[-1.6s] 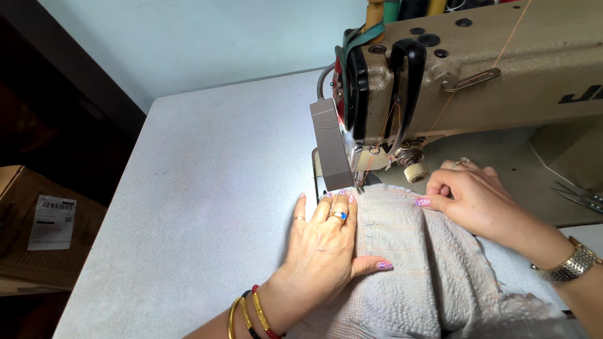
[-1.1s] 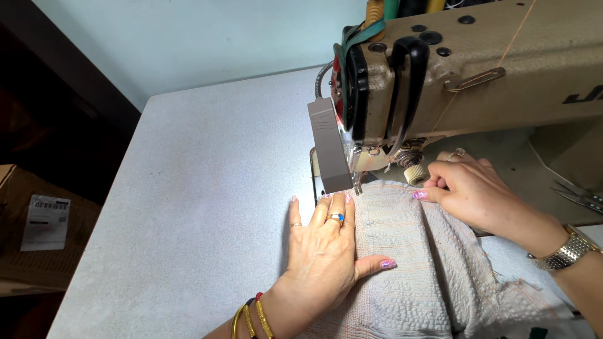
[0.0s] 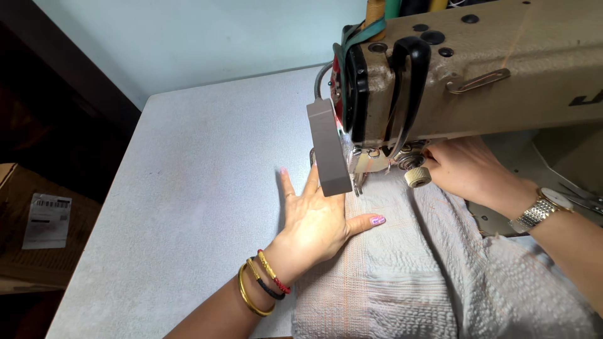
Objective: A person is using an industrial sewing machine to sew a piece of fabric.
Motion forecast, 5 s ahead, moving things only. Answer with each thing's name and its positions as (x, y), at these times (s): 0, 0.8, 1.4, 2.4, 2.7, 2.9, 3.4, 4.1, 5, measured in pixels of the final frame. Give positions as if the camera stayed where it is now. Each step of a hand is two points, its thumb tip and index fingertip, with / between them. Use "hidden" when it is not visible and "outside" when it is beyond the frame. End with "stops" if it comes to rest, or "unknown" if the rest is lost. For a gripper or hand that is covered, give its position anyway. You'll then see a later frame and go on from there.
light grey crinkled fabric with orange stitching: (419, 262) (425, 263) (426, 258) (420, 246) (422, 238) (422, 230) (424, 224) (424, 208) (422, 182)
left hand: (381, 220)/(360, 159) (368, 210)/(348, 164) (377, 240)/(350, 186) (376, 214)/(360, 154) (373, 209)/(365, 149) (371, 201)/(352, 136) (380, 217)/(346, 140) (373, 262)/(345, 190) (363, 231)/(361, 165)
right hand: (437, 159)/(444, 165) (392, 203)/(381, 188) (377, 259)/(375, 205) (380, 203)/(369, 174) (380, 190)/(369, 174) (382, 182)/(376, 180) (371, 180)/(388, 187) (386, 224)/(374, 185) (384, 192)/(374, 171)

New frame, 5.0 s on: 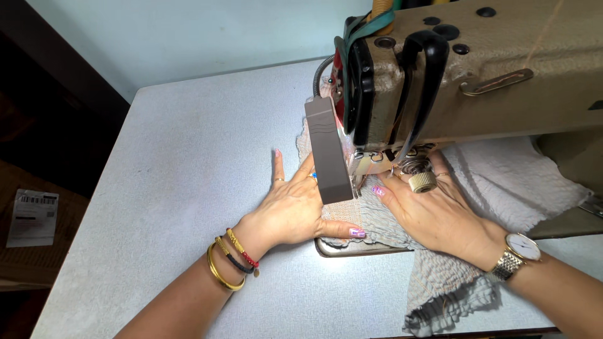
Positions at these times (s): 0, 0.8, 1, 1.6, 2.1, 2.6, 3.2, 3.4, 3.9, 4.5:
light grey crinkled fabric with orange stitching: (424, 184) (417, 161) (413, 154) (391, 142) (263, 177) (294, 249) (319, 262) (319, 258) (315, 251) (315, 240)
left hand: (361, 235)/(360, 165) (361, 210)/(348, 152) (354, 195)/(343, 145) (314, 137)/(316, 118) (280, 225)/(259, 244) (354, 338)/(354, 221) (432, 328)/(357, 226) (429, 318)/(353, 219) (414, 288)/(342, 196) (404, 260)/(343, 173)
right hand: (384, 194)/(373, 171) (380, 168)/(397, 179) (384, 165)/(399, 173) (409, 174)/(423, 178) (387, 198)/(398, 194) (392, 209)/(404, 173) (400, 197)/(410, 165) (394, 212)/(401, 196) (397, 212)/(390, 179) (398, 208)/(395, 171)

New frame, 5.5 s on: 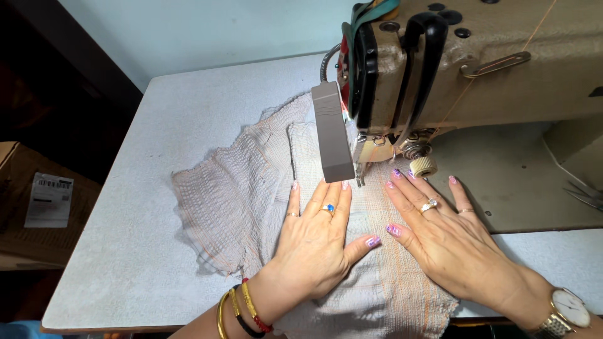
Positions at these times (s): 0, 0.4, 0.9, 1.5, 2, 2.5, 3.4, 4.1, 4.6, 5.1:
light grey crinkled fabric with orange stitching: (316, 215) (317, 206) (316, 195) (311, 183) (307, 172) (303, 156) (296, 143) (294, 132) (292, 119) (290, 111)
left hand: (378, 241)/(347, 186) (382, 232)/(354, 160) (377, 213)/(360, 144) (363, 231)/(352, 190) (356, 215)/(351, 177) (349, 188)/(358, 163) (342, 199)/(351, 174) (344, 185)/(351, 155) (340, 164)/(348, 138) (330, 132)/(328, 109)
right hand: (396, 235)/(388, 188) (394, 218)/(386, 173) (391, 193)/(386, 159) (386, 221)/(382, 175) (385, 207)/(379, 163) (384, 187)/(383, 161) (372, 191)/(383, 162) (370, 176)/(378, 152) (362, 166)/(371, 152) (366, 152)/(376, 145)

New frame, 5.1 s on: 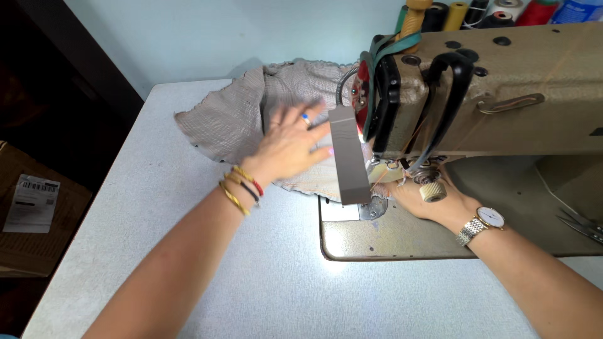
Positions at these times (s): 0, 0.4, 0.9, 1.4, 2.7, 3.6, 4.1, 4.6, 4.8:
light grey crinkled fabric with orange stitching: (297, 127) (262, 147) (273, 267) (366, 294) (418, 285) (423, 273) (422, 265) (424, 267) (426, 268)
left hand: (335, 150)/(334, 128) (313, 171)/(299, 143) (307, 261)/(284, 255) (349, 286)/(350, 219) (392, 271)/(353, 199) (387, 234)/(387, 172) (382, 214)/(383, 165) (378, 239)/(348, 208) (387, 267)/(355, 197)
right hand: (371, 172)/(379, 165) (384, 212)/(380, 213) (345, 292)/(367, 282) (441, 271)/(414, 239) (416, 225)/(412, 188) (411, 194)/(403, 163) (417, 183)/(408, 175) (401, 211)/(399, 183) (395, 244)/(390, 201)

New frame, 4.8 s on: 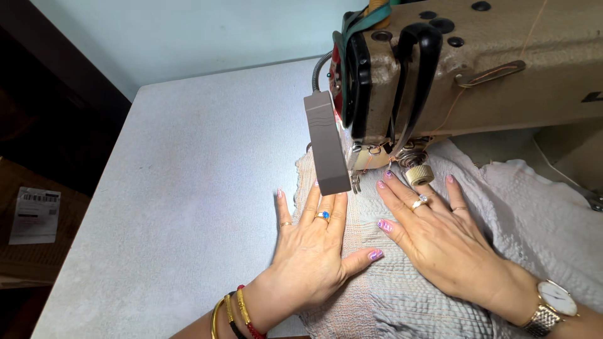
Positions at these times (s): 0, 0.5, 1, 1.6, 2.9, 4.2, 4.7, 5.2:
light grey crinkled fabric with orange stitching: (419, 252) (421, 245) (423, 232) (427, 215) (423, 192) (415, 153) (416, 144) (260, 159)
left hand: (380, 254)/(343, 186) (382, 243)/(343, 171) (375, 221)/(351, 156) (369, 196)/(369, 146) (347, 218)/(347, 186) (349, 165)/(350, 137) (334, 134)/(337, 102) (286, 203)/(248, 187)
right hand: (387, 230)/(380, 187) (386, 215)/(378, 174) (384, 194)/(376, 166) (381, 169)/(384, 173) (380, 206)/(375, 167) (365, 155)/(377, 150) (391, 160)/(401, 170) (386, 169)/(417, 194)

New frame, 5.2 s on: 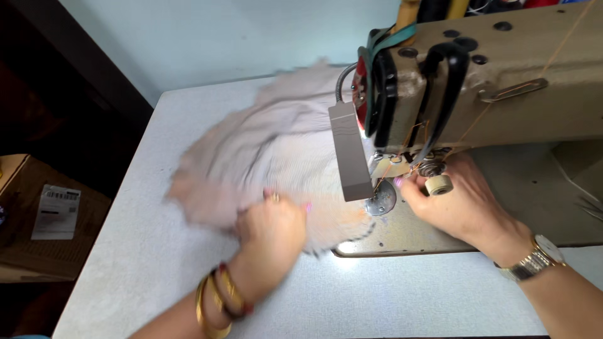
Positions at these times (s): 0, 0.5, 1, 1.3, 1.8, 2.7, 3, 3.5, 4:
light grey crinkled fabric with orange stitching: (278, 165) (288, 261) (309, 275) (310, 277) (309, 272) (310, 255) (312, 249) (312, 242) (307, 238)
left hand: (302, 208)/(265, 192) (360, 311)/(360, 303) (412, 329)/(365, 231) (415, 328)/(362, 231) (413, 302)/(354, 210) (401, 254)/(352, 170) (397, 241)/(355, 162) (393, 217)/(363, 149) (391, 269)/(366, 212)
right hand: (404, 179)/(435, 204) (404, 217)/(434, 200) (416, 210)/(448, 191) (411, 272)/(408, 223) (411, 249)/(406, 202) (405, 211)/(404, 175) (405, 200)/(408, 184) (399, 180)/(393, 161) (409, 260)/(403, 213)

